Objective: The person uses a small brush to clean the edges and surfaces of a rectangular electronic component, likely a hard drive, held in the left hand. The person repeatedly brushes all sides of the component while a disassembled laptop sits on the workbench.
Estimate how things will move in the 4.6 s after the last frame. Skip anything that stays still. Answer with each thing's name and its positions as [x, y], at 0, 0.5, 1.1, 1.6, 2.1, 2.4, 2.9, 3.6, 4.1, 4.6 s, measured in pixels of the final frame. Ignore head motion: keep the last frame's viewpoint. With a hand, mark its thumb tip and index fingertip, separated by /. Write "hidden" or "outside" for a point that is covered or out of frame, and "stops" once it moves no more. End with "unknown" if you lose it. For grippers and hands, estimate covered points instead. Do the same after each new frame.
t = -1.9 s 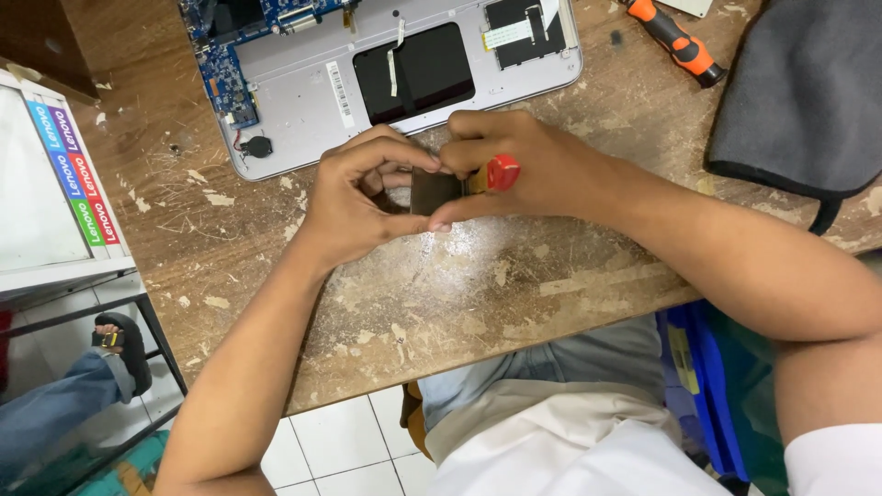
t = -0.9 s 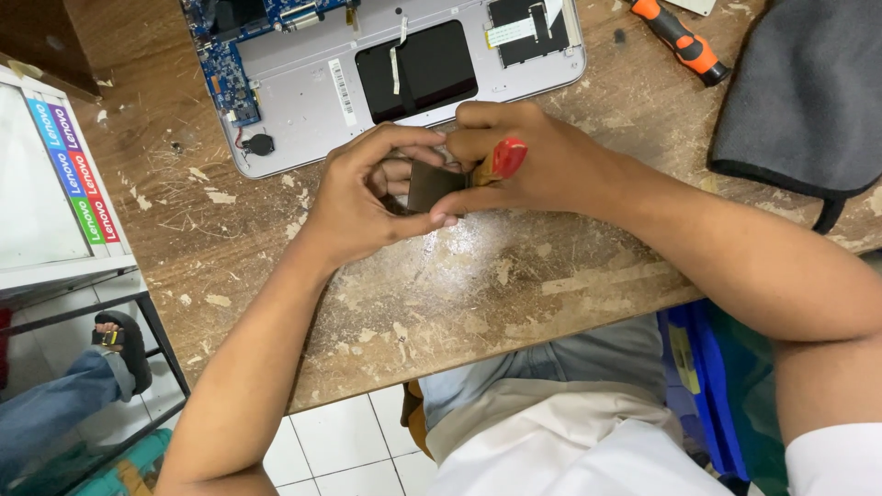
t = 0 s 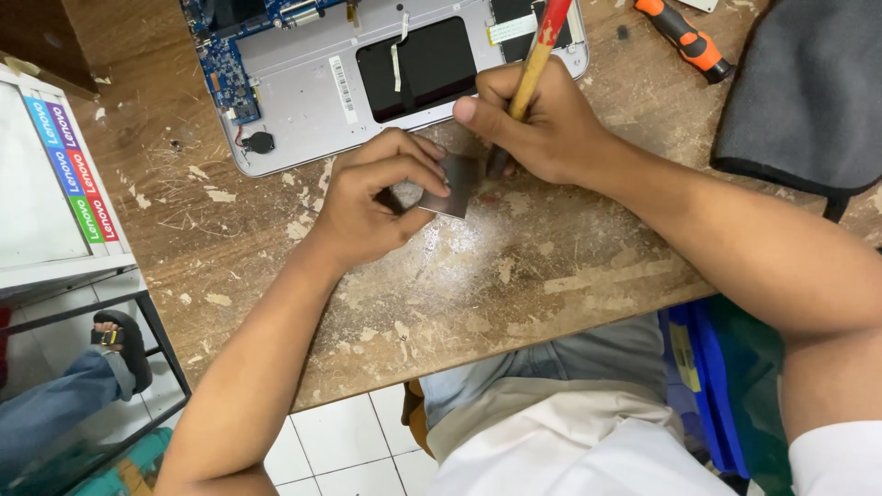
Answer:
small wooden brush with red-tipped handle: [522, 99] [521, 103] [520, 105] [498, 169] [506, 166] [510, 154] [509, 145] [491, 155] stops
small rectangular silver metal plate: [449, 186] [459, 207] [462, 213] [460, 200] stops
left hand: [448, 199]/[444, 194] [469, 264]/[474, 173] [470, 271]/[474, 166] [461, 245]/[454, 157] [464, 246]/[455, 157] [465, 246]/[455, 167] [463, 253]/[451, 161] [465, 255]/[449, 123] stops
right hand: [455, 108]/[512, 136] [450, 118]/[509, 144] [446, 125]/[504, 149] [436, 194]/[482, 174] [447, 201]/[492, 191] [449, 185]/[489, 168] [443, 178]/[472, 165] [424, 187]/[453, 174] [421, 175]/[459, 167] [420, 179]/[459, 170]

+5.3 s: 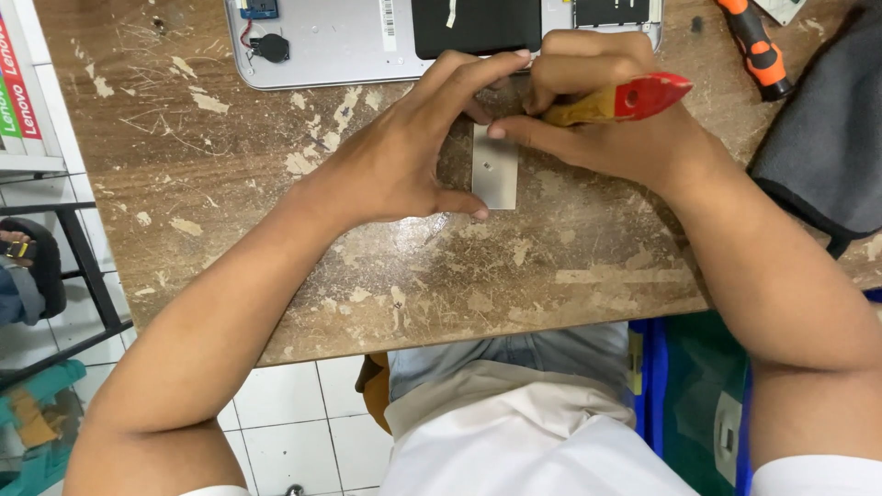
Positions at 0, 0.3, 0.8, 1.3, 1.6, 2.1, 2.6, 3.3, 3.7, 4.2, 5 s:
small wooden brush with red-tipped handle: [576, 112] [575, 119] [563, 134] [552, 112] [549, 121] [535, 134] [541, 120] [506, 139] [502, 165] [511, 164] [521, 166]
left hand: [490, 222]/[521, 66] [496, 227]/[520, 68] [491, 223]/[522, 66] [498, 225]/[520, 68] [499, 226]/[522, 68] [496, 223]/[521, 61] [501, 227]/[520, 63] [495, 222]/[522, 69] [483, 208]/[529, 90] [462, 183]/[526, 98] [484, 179]/[514, 123]
right hand: [490, 127]/[553, 120] [487, 130]/[557, 128] [487, 164]/[550, 152] [478, 161]/[503, 143] [475, 157]/[509, 153] [464, 158]/[481, 147] [480, 151]/[491, 144] [473, 169]/[464, 145] [473, 197]/[471, 190] [479, 208]/[476, 192] [503, 208]/[501, 191]

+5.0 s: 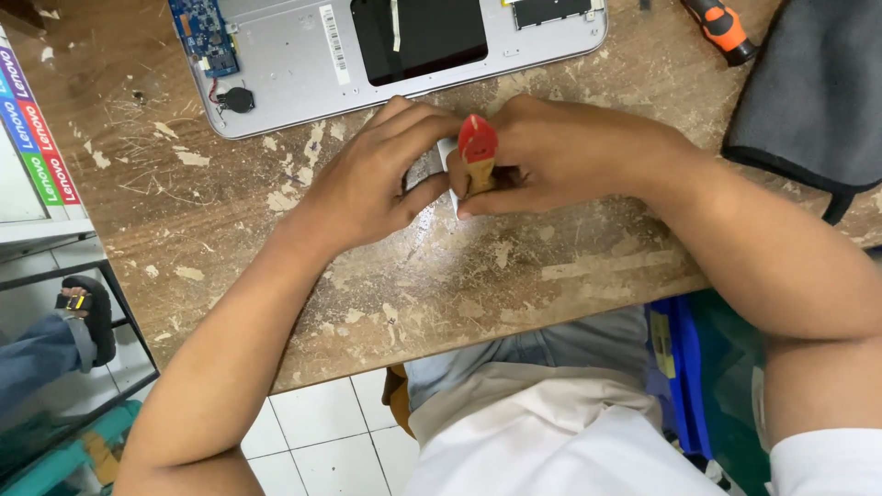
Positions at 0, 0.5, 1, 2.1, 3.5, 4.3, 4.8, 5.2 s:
small wooden brush with red-tipped handle: [480, 174] [468, 176] [475, 170] [481, 137] [476, 142] [491, 141] [493, 149] [496, 153]
left hand: [453, 189]/[469, 132] [453, 186]/[469, 128] [450, 183]/[466, 130] [436, 172]/[463, 109] [425, 196]/[462, 84] [451, 233]/[459, 89] stops
right hand: [468, 217]/[464, 201] [449, 223]/[446, 211] [457, 213]/[456, 203] [453, 185]/[446, 168] [445, 177]/[438, 161] [455, 172]/[454, 160] [450, 178]/[446, 164] [447, 174]/[439, 165]

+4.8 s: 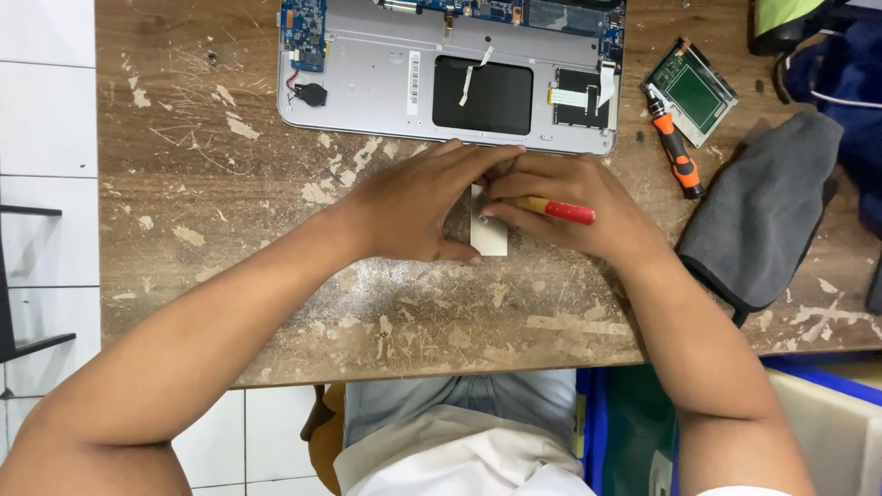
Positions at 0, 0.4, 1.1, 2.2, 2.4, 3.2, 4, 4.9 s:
small wooden brush with red-tipped handle: [529, 204] [529, 208] [529, 216] [521, 190] [521, 186] [525, 166] [529, 178] [526, 185]
left hand: [472, 267]/[518, 153] [475, 265]/[517, 149] [474, 268]/[514, 150] [479, 257]/[510, 149] [479, 257]/[510, 150] [482, 260]/[508, 165] [473, 247]/[512, 170] [477, 248]/[503, 183]
right hand: [485, 217]/[486, 205] [483, 213]/[479, 204] [480, 221]/[472, 207] [495, 194]/[496, 186] [499, 192]/[500, 184] [504, 185]/[537, 203] [503, 187]/[527, 199] [498, 194]/[524, 201]

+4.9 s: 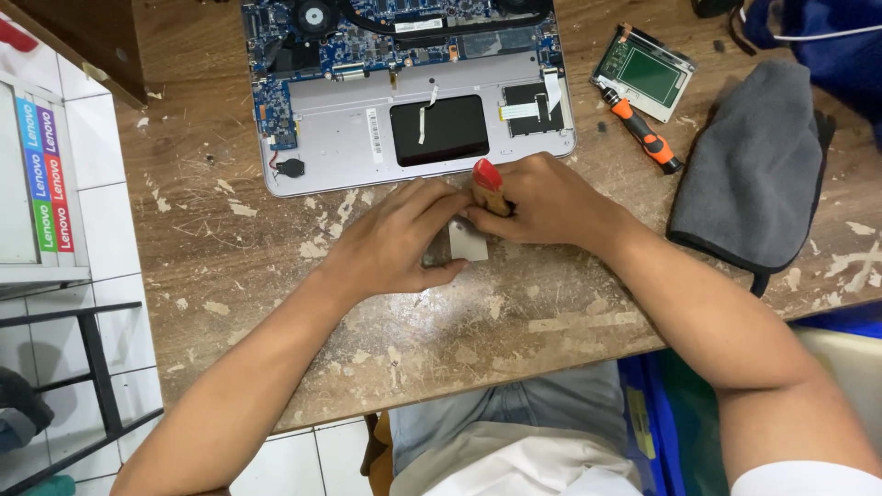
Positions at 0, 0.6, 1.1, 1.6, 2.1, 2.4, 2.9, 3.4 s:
small wooden brush with red-tipped handle: [493, 200] [489, 198] [491, 197] [485, 227] [440, 253] [425, 256] stops
left hand: [462, 268]/[470, 204] [467, 278]/[469, 200] [453, 274]/[468, 198] [463, 250]/[464, 189] [437, 217]/[441, 233] [428, 210]/[429, 235] stops
right hand: [469, 215]/[496, 215] [470, 214]/[506, 220] [465, 214]/[503, 218] [481, 259]/[517, 249] [479, 262]/[442, 234] [474, 276]/[442, 241] [479, 276]/[437, 233] [482, 270]/[451, 222]

